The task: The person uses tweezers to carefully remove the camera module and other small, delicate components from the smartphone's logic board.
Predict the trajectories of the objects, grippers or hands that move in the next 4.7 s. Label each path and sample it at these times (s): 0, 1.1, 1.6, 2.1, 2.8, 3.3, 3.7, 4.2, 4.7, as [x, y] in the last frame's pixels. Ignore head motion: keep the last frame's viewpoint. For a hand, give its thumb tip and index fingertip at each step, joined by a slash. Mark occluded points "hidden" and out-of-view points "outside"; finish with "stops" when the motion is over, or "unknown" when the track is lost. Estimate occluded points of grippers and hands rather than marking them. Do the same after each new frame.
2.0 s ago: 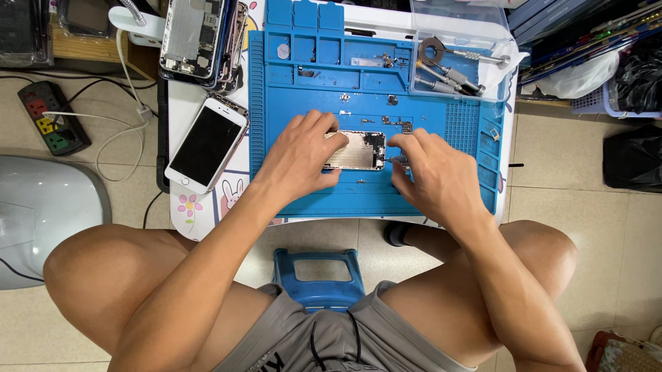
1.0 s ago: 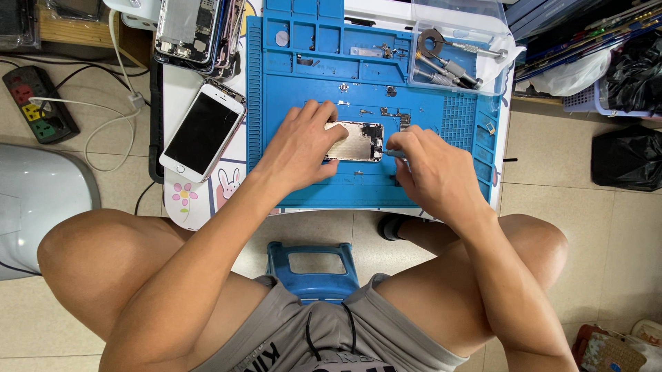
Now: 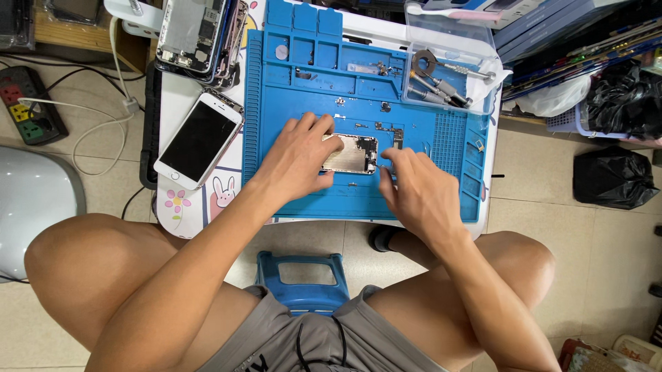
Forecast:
light blue precision screwdriver: [389, 169] [396, 170] [398, 168] [406, 166] [482, 89] [462, 75] [459, 83] stops
gray precision screwdriver with dark cap: [447, 90] [447, 90] [447, 90] [447, 90] [447, 90] [447, 90] [447, 90] [485, 91] [412, 162]
left hand: [326, 172]/[334, 151] [326, 173]/[331, 154] [326, 173]/[333, 153] [327, 173]/[335, 153] [360, 175]/[370, 162] [363, 173]/[368, 166] [361, 172]/[372, 160] stops
right hand: [383, 167]/[383, 154] [397, 166]/[394, 156] [395, 171]/[393, 157] [402, 167]/[401, 154] [473, 90]/[477, 80] [463, 84]/[459, 80] [461, 97]/[465, 96] [495, 85]/[497, 87] [413, 160]/[414, 154]

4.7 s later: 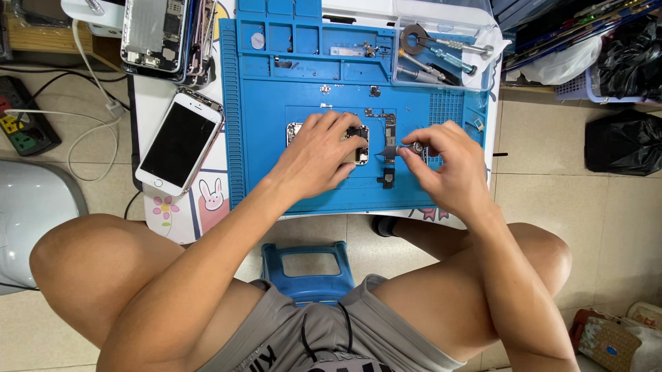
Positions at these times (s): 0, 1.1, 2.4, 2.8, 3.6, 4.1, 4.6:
gray precision screwdriver with dark cap: [401, 151] [391, 154] [377, 154] stops
right hand: [403, 149]/[403, 142] [382, 151]/[384, 149] [386, 148]/[378, 135] [383, 151]/[376, 140] stops

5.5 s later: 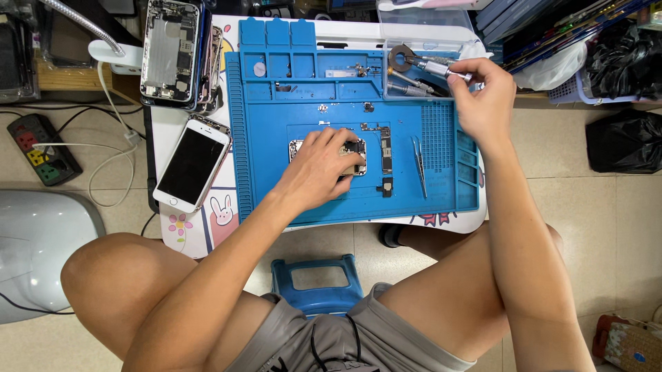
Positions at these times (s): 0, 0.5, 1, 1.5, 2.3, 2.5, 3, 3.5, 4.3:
light blue precision screwdriver: [434, 76] [434, 76] [443, 71] [444, 140] [394, 161] [391, 161] [389, 162] [392, 161] [381, 205]
gray precision screwdriver with dark cap: [441, 70] [430, 82] stops
left hand: [349, 175]/[359, 164] [350, 174]/[360, 162] [349, 174]/[360, 157] [348, 175]/[356, 160] [348, 177]/[354, 162] [348, 176]/[354, 161] [348, 176]/[356, 161] [349, 177]/[356, 161] [322, 186]/[329, 181]
right hand: [455, 77]/[450, 70] [452, 82]/[449, 78] [454, 78]/[456, 73] [447, 139]/[447, 134] [385, 163]/[382, 161] [383, 162]/[383, 160] [380, 164]/[379, 161] [384, 161]/[381, 160] [368, 202]/[365, 199]

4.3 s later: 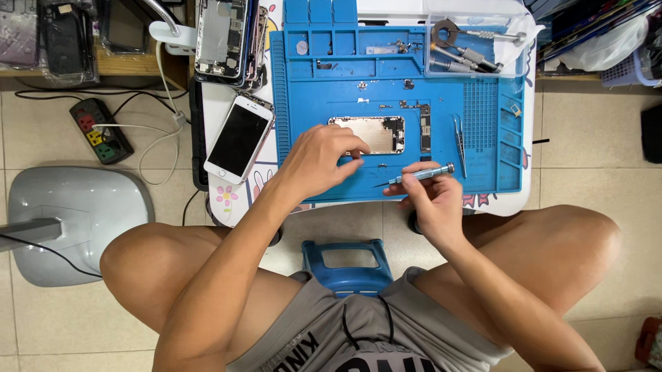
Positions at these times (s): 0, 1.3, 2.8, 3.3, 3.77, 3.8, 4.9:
light blue precision screwdriver: [422, 175] [397, 183] [425, 177] [426, 176] [423, 177] [423, 176] [433, 172]
left hand: [359, 160]/[366, 156] [340, 184]/[351, 179] [338, 187]/[345, 181] [337, 188]/[342, 185] [346, 180]/[341, 181] stops
right hand: [405, 176]/[402, 174] [377, 180]/[380, 177] [407, 171]/[410, 168] [405, 170]/[409, 167] [401, 171]/[405, 168] [401, 171]/[405, 168] [413, 166]/[416, 163]

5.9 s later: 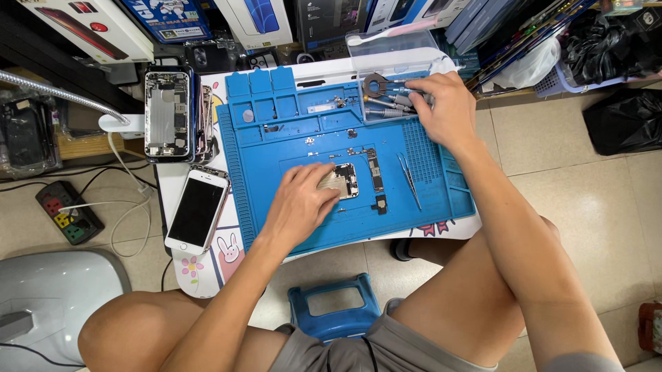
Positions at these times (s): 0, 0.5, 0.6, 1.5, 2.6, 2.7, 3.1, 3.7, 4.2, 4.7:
metal tweezers: [409, 181] [409, 181] [409, 181] [380, 182] [376, 185] stops
right hand: [414, 94]/[408, 87] [417, 106]/[409, 92] [419, 115]/[417, 111] [379, 181]/[376, 182] [374, 186]/[372, 185] [375, 187]/[373, 186] [375, 187]/[373, 187] [375, 186]/[373, 187] [375, 184]/[371, 183] [379, 183]/[374, 183]

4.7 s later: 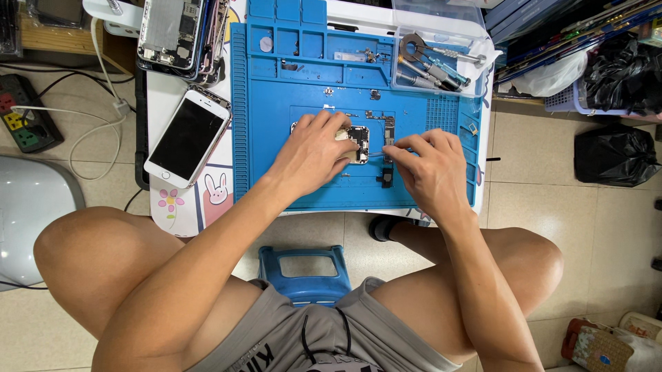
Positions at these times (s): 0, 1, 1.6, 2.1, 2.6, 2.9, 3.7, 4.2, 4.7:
metal tweezers: [390, 154] [391, 145] [348, 183] [343, 184] [342, 185] [386, 156] [440, 134] [439, 140] [439, 140]
left hand: [346, 160]/[349, 153] [346, 159]/[348, 152] [321, 167]/[327, 152] [320, 167]/[328, 152] [320, 167]/[329, 152] [320, 166]/[329, 151] [348, 162]/[347, 160] [345, 162]/[348, 159] [339, 157]/[350, 156]
right hand: [396, 153]/[390, 153] [394, 141]/[389, 143] [353, 181]/[348, 184] [346, 182]/[341, 183] [345, 183]/[340, 185] [383, 157]/[373, 150] [438, 132]/[444, 126] [460, 73]/[459, 67] [450, 74]/[457, 68]

